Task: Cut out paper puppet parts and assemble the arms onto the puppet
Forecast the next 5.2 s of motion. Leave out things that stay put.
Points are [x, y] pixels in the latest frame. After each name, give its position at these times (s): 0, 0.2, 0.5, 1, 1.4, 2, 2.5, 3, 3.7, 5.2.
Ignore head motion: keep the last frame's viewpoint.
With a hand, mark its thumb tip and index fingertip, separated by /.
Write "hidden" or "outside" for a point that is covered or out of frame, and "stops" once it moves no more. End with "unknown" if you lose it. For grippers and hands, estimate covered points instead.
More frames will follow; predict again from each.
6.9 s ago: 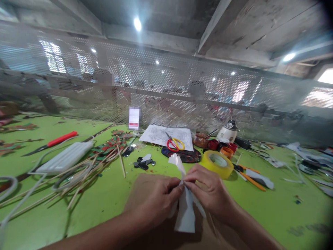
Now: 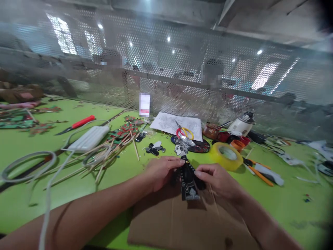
black and white paper puppet: [186, 166] [185, 165] [187, 162] [188, 161] [188, 162] [185, 160] [184, 159] [184, 157] [188, 163] [179, 155]
left hand: [187, 162]/[186, 165] [182, 150]/[188, 163] [181, 150]/[185, 158] [181, 173]/[188, 157] [182, 152]/[188, 157] [184, 163]/[187, 158] [181, 161]/[184, 155] [178, 151]/[182, 151] [179, 175]/[187, 157] [184, 161]/[185, 159]
right hand: [193, 173]/[194, 182] [192, 174]/[194, 182] [194, 170]/[195, 179] [196, 167]/[198, 176] [197, 168]/[198, 178] [199, 161]/[196, 180] [194, 175]/[201, 183] [194, 179]/[197, 181] [191, 168]/[190, 168] [194, 178]/[195, 180]

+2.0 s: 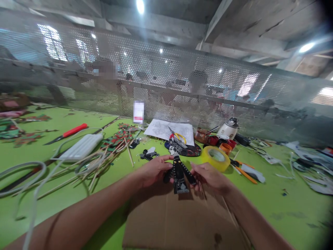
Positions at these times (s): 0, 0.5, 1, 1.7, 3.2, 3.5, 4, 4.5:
black and white paper puppet: [177, 164] [176, 163] [176, 161] [180, 167] [172, 159] [172, 159] [174, 157] [168, 157]
left hand: [177, 166]/[179, 162] [174, 165]/[177, 159] [171, 155]/[175, 155] [172, 178]/[180, 161] [177, 165]/[177, 163] [176, 162]/[176, 161] [171, 154]/[178, 159] [175, 160]/[174, 155]
right hand: [190, 163]/[188, 182] [186, 177]/[193, 185] [186, 181]/[189, 184] [183, 171]/[183, 172] [186, 180]/[187, 182] [185, 182]/[187, 182] [185, 182]/[187, 181] [191, 174]/[188, 172]

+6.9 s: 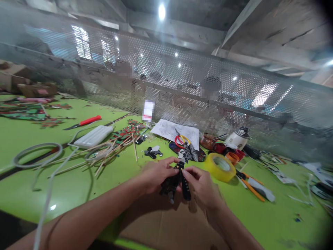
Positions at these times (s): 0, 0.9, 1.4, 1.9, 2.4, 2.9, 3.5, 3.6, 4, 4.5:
left hand: [182, 171]/[181, 165] [182, 170]/[179, 169] [180, 165]/[177, 163] [181, 168]/[177, 167] [178, 160]/[177, 166] [177, 157]/[178, 165] [177, 157]/[178, 165] [180, 164]/[178, 167] stops
right hand: [183, 171]/[181, 175] [181, 175]/[181, 178] [182, 172]/[181, 179] [181, 173]/[182, 179] [182, 174]/[183, 179] [183, 173]/[184, 178] [185, 170]/[184, 177] [186, 168]/[184, 177] [191, 162]/[184, 176] [188, 164]/[185, 181]

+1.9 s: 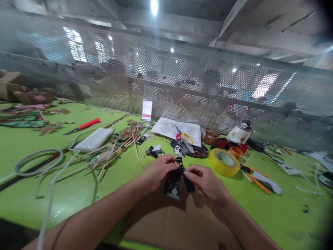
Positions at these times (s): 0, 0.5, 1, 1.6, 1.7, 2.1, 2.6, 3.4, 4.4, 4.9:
black and white paper puppet: [178, 165] [179, 166] [180, 165] [181, 166] [180, 167] [179, 166] [179, 164] [180, 167] [182, 169] [185, 177]
left hand: [183, 167]/[179, 166] [180, 159]/[180, 165] [179, 156]/[180, 164] [179, 156]/[180, 164] [182, 163]/[180, 166] [182, 165]/[179, 165] [181, 163]/[177, 162] [182, 166]/[180, 166] [184, 171]/[183, 168] [188, 182]/[184, 175]
right hand: [184, 172]/[185, 178] [184, 173]/[186, 178] [185, 171]/[188, 177] [187, 169]/[188, 175] [188, 167]/[187, 175] [193, 160]/[187, 175] [190, 162]/[188, 180] [185, 174]/[186, 176] [186, 171]/[186, 173] [185, 174]/[187, 181]

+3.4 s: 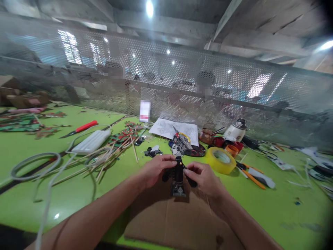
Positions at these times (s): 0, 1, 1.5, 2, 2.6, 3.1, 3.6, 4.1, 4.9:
black and white paper puppet: [178, 165] [180, 167] [183, 175] [181, 169] [139, 129] [139, 130] [170, 147] [181, 162] [179, 156]
small black paper forearm piece: hidden hidden hidden hidden hidden [153, 152] [192, 152] [188, 178] [189, 170]
left hand: [180, 164]/[178, 164] [182, 169]/[181, 166] [186, 179]/[182, 172] [183, 170]/[180, 170] [145, 132]/[143, 130] [145, 132]/[143, 128] [170, 151]/[168, 145] [179, 173]/[183, 158] [176, 175]/[182, 153]
right hand: [183, 171]/[184, 174] [184, 168]/[184, 171] [183, 172]/[186, 179] [186, 164]/[186, 174] [153, 152]/[156, 153] [151, 153]/[153, 152] [195, 154]/[191, 154] [187, 169]/[179, 163] [185, 166]/[183, 167]

